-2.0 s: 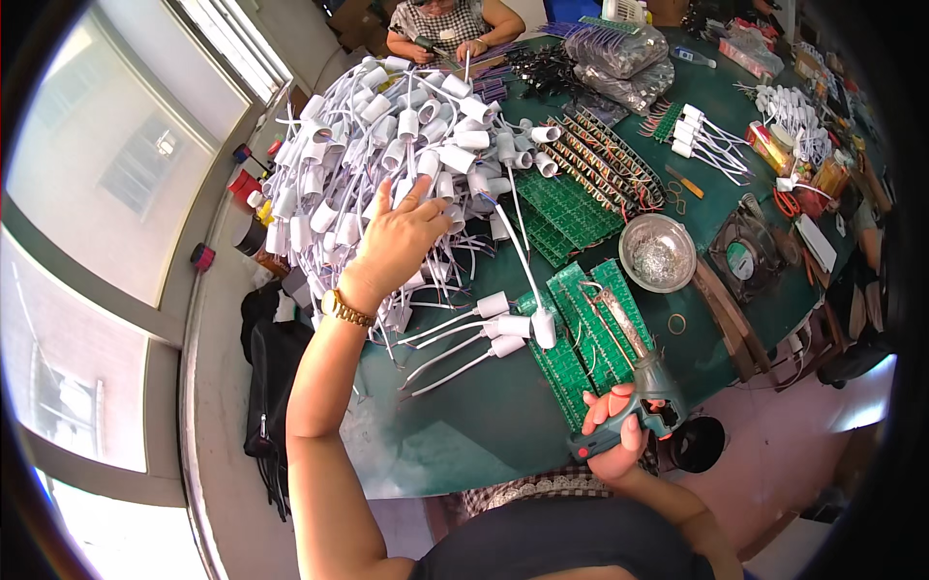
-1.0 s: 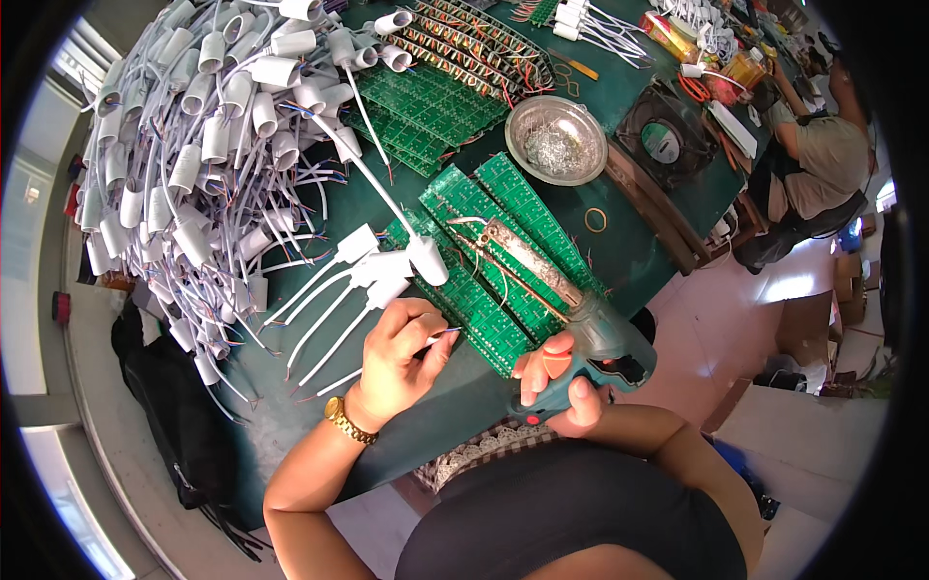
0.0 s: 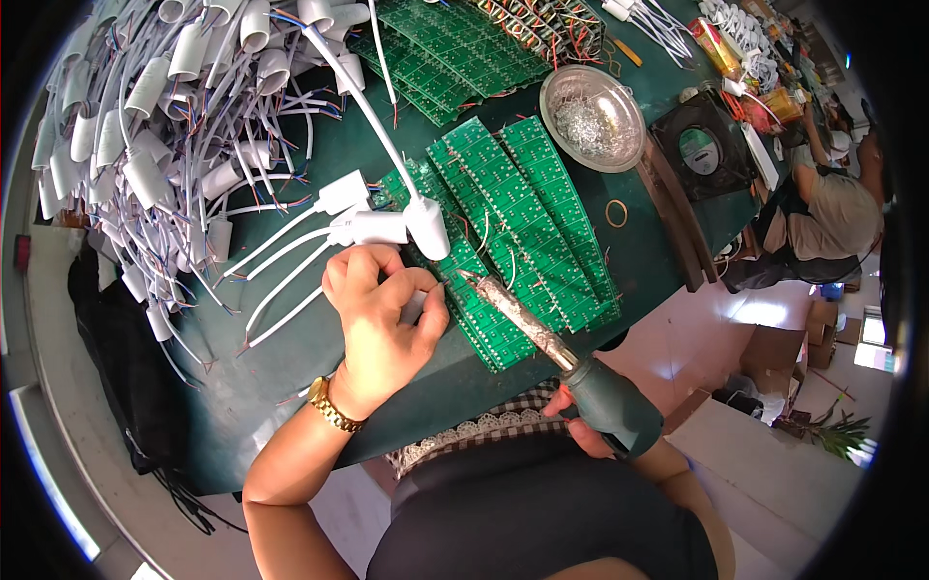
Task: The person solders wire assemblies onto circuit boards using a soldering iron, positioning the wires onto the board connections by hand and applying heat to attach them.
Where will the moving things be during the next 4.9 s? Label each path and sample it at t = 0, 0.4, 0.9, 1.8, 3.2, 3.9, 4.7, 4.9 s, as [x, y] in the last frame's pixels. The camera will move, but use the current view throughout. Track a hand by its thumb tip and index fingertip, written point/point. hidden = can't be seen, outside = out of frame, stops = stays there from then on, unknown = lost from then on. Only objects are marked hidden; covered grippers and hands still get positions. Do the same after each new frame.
teal soldering gun: [588, 380] [588, 378] [574, 373] [588, 379] [558, 374] [587, 376] [610, 295] [611, 295]
white lamp socket with wire: [412, 307] [408, 307] [410, 306] [411, 305] [411, 303] [412, 305] [417, 310] [433, 316]
left hand: [429, 295]/[428, 290] [430, 298]/[429, 295] [427, 295]/[428, 292] [426, 295]/[427, 292] [425, 289]/[428, 288] [424, 291]/[427, 290] [424, 293]/[426, 285] [426, 302]/[432, 269]
right hand: [571, 423]/[562, 395] [565, 432]/[555, 403] [554, 425]/[560, 407] [562, 421]/[564, 401] [544, 412]/[545, 388] [553, 409]/[555, 379] [605, 367]/[565, 308] [602, 376]/[564, 311]

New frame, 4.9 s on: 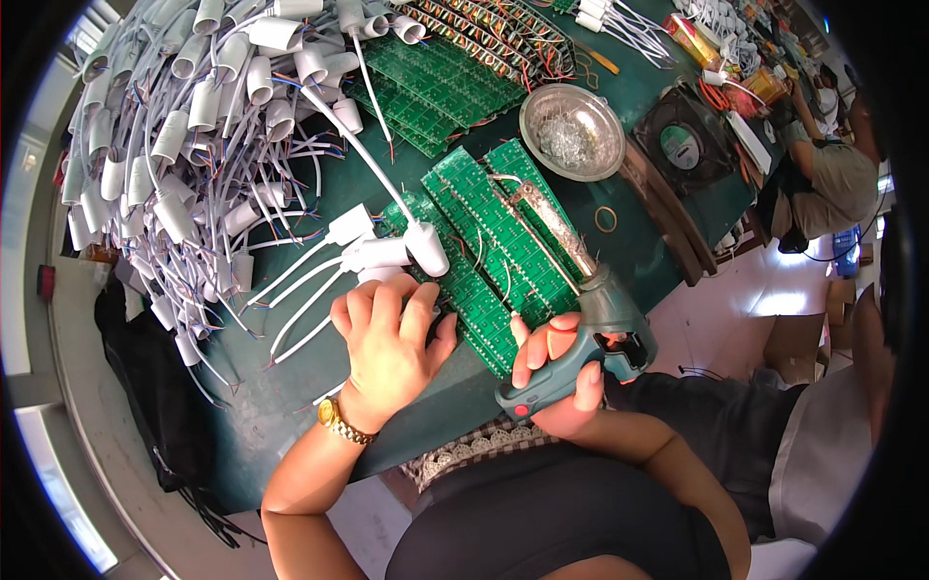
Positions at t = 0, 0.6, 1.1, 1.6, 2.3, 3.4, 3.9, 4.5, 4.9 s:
teal soldering gun: [601, 296] [601, 307] [595, 312] [578, 310] [580, 322] [575, 390] [569, 390] [567, 396] [579, 402]
white lamp socket with wire: [433, 326] [376, 271] stops
white lamp socket with wire: hidden hidden [203, 112] [31, 328] [427, 327] [430, 336] stops
left hand: [433, 320]/[434, 288] [343, 292]/[378, 258] [217, 124]/[195, 105] [30, 315]/[33, 287] [438, 328]/[441, 322] [439, 325]/[439, 322] stops
right hand: [599, 373]/[559, 316] [597, 377]/[558, 319] [585, 385]/[549, 326] [569, 387]/[537, 330] [560, 403]/[540, 343] [568, 437]/[569, 407] [566, 428]/[567, 408] [564, 434]/[568, 398] [570, 429]/[576, 402]

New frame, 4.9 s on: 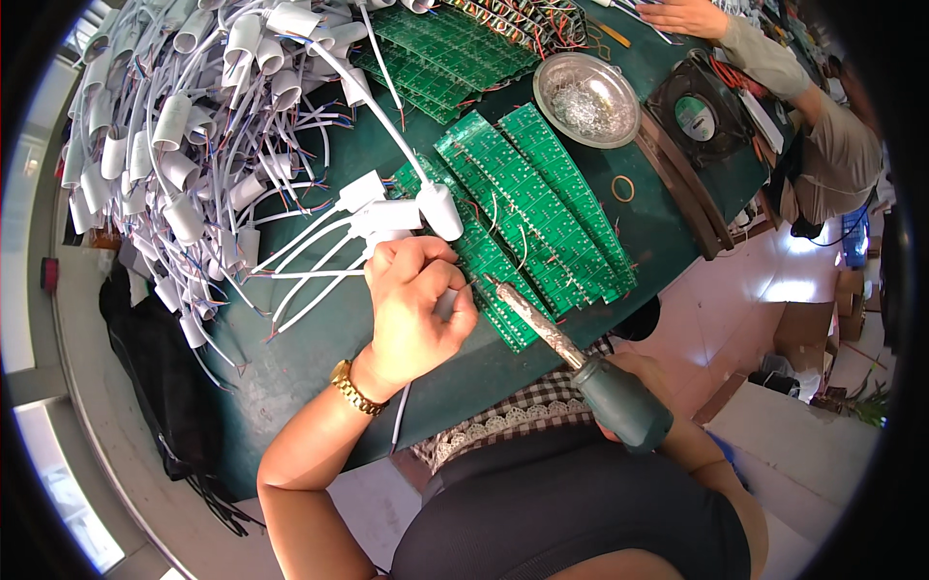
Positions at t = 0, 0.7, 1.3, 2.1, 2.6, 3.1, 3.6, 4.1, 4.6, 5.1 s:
teal soldering gun: [597, 377] [607, 358] [589, 358] [637, 305] [612, 256] [602, 270] [590, 269] [581, 291] [612, 299] [633, 315]
white lamp socket with wire: hidden hidden hidden hidden hidden hidden [225, 72] [132, 334] [338, 339] [454, 333]
left hand: [456, 291]/[459, 288] [457, 291]/[460, 287] [458, 292]/[459, 288] [460, 293]/[461, 289] [424, 337]/[415, 316] [286, 196]/[282, 156] [225, 75]/[205, 65] [127, 351]/[120, 281] [474, 335]/[483, 325] [466, 319]/[472, 314]
right hand: [588, 406]/[594, 378] [584, 400]/[593, 361] [587, 408]/[587, 379] [635, 382]/[590, 329] [623, 324]/[569, 288] [608, 334]/[561, 296] [597, 331]/[551, 295] [586, 359]/[535, 314] [614, 371]/[570, 327] [631, 384]/[600, 340]

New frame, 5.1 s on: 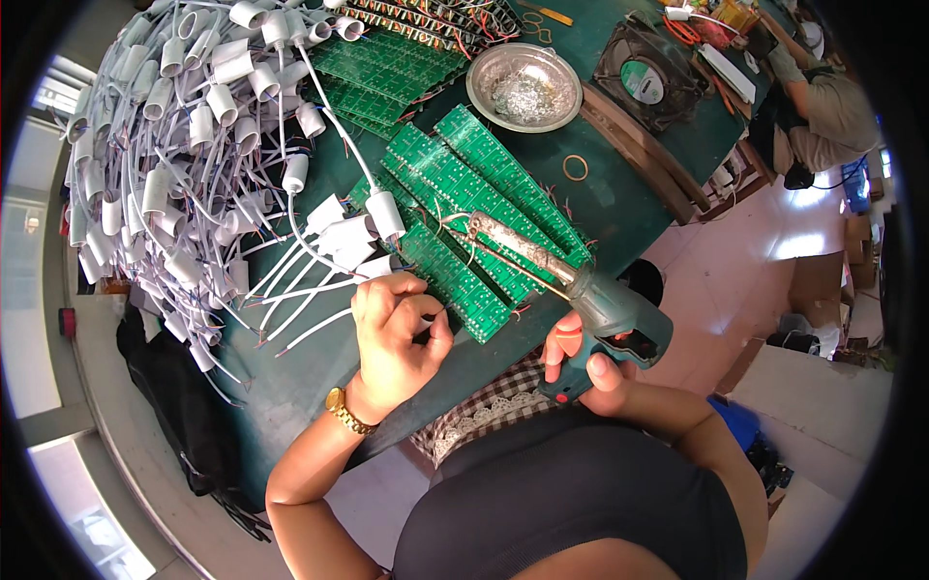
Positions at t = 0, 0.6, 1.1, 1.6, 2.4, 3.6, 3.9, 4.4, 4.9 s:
teal soldering gun: [592, 293] [587, 358] [576, 358] [587, 351] [562, 357] [554, 227] [559, 230] [546, 236] [550, 239]
white lamp socket with wire: [397, 299] [397, 299] [397, 299] [397, 299] [397, 299] [397, 299] [427, 272] [417, 271] [417, 271]
white lamp socket with wire: [422, 331] [424, 326] [424, 324] [424, 322] [426, 325] [425, 317] [415, 312] [396, 304] [396, 304]
white lamp socket with wire: hidden hidden hidden hidden hidden hidden hidden [190, 275] [240, 451]
left hand: [435, 317]/[436, 312] [431, 312]/[430, 308] [435, 313]/[432, 308] [435, 313]/[432, 308] [433, 309]/[431, 300] [402, 339]/[396, 334] [406, 272]/[401, 254] [206, 274]/[166, 268] [267, 463]/[237, 422]
right hand: [597, 364]/[563, 322] [584, 415]/[578, 384] [580, 414]/[578, 379] [581, 412]/[576, 369] [570, 406]/[566, 370] [559, 288]/[517, 262] [562, 283]/[522, 255] [552, 297]/[511, 266] [552, 301]/[512, 271]

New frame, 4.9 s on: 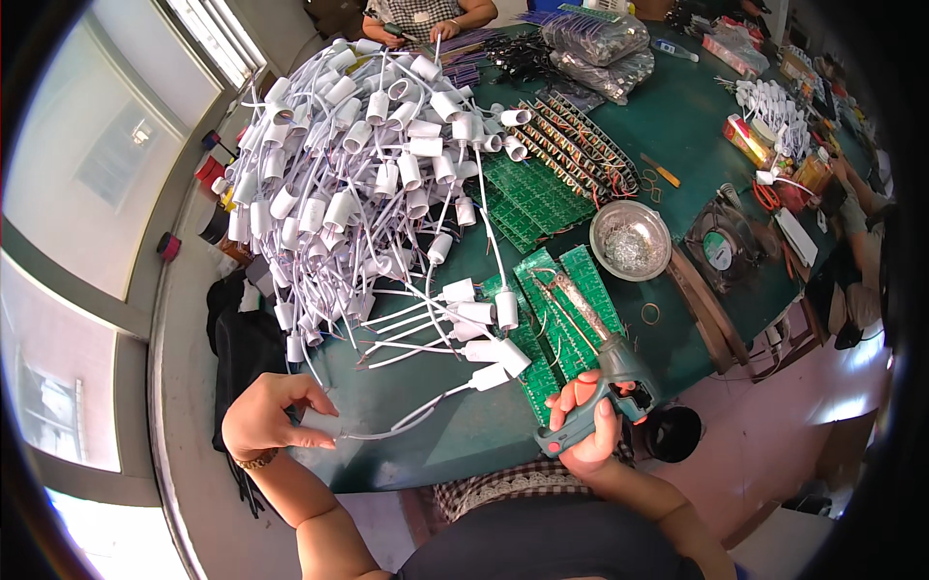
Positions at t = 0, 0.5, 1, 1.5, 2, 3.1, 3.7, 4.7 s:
teal soldering gun: [618, 360] [611, 362] [608, 371] [599, 374] [603, 368] [633, 408] [643, 474] [640, 463]
white lamp socket with wire: [319, 425] [272, 325] [399, 344] [501, 422] [490, 406] [510, 404] stops
left hand: [338, 443]/[329, 404] [282, 346]/[219, 273] [424, 351]/[403, 325] [513, 436]/[518, 420] [506, 406]/[510, 399] [525, 406]/[530, 396] [514, 403]/[519, 395] [517, 403]/[520, 395]
right hand: [606, 404]/[585, 376] [594, 409]/[577, 380] [593, 419]/[574, 386] [585, 424]/[568, 391] [597, 416]/[575, 386] [610, 455]/[604, 415] [619, 515]/[613, 485] [611, 500]/[612, 470]

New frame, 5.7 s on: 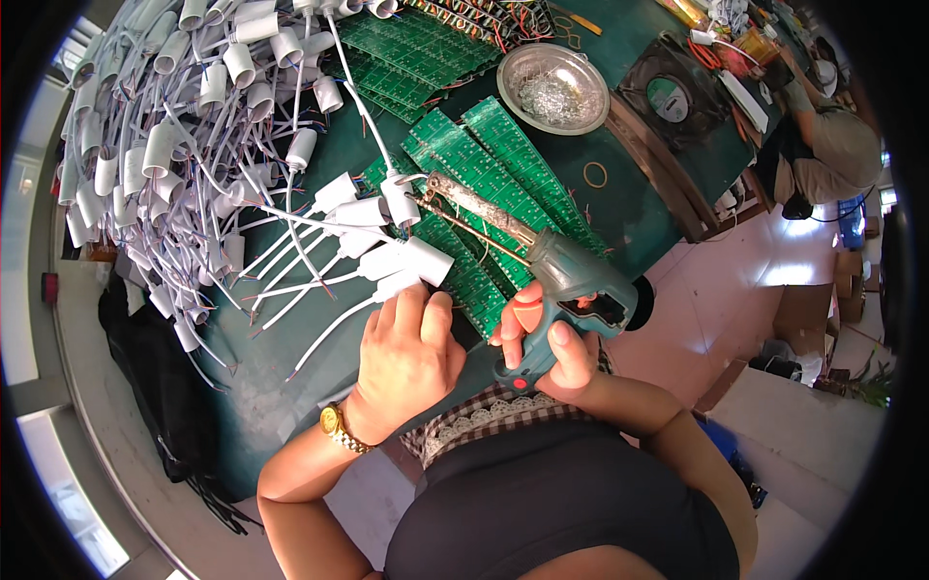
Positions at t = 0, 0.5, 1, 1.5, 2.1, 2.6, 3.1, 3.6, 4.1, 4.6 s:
teal soldering gun: [557, 261] [555, 261] [574, 289] [615, 383] [593, 381] [610, 357] [565, 247] [570, 271] [557, 283] [558, 284]
white lamp socket with wire: [442, 332] [445, 334] [445, 344] [443, 343] [445, 341] [444, 341] [434, 329] [423, 317] stops
white lamp socket with wire: [300, 149] [300, 149] [300, 149] [300, 149] [300, 149] [300, 149] [300, 149] [312, 141] [213, 195] [450, 365]
left hand: [444, 329]/[443, 300] [453, 329]/[450, 311] [454, 328]/[455, 320] [452, 324]/[453, 321] [452, 324]/[452, 321] [451, 324]/[454, 321] [437, 336]/[452, 308] [306, 177]/[316, 151] [223, 199]/[200, 163] [453, 378]/[465, 359]
right hand: [565, 329]/[523, 293] [555, 330]/[520, 291] [567, 361]/[530, 316] [585, 411]/[585, 392] [583, 411]/[584, 392] [588, 397]/[573, 369] [554, 325]/[530, 281] [547, 342]/[531, 295] [548, 353]/[523, 307] [537, 350]/[520, 306]

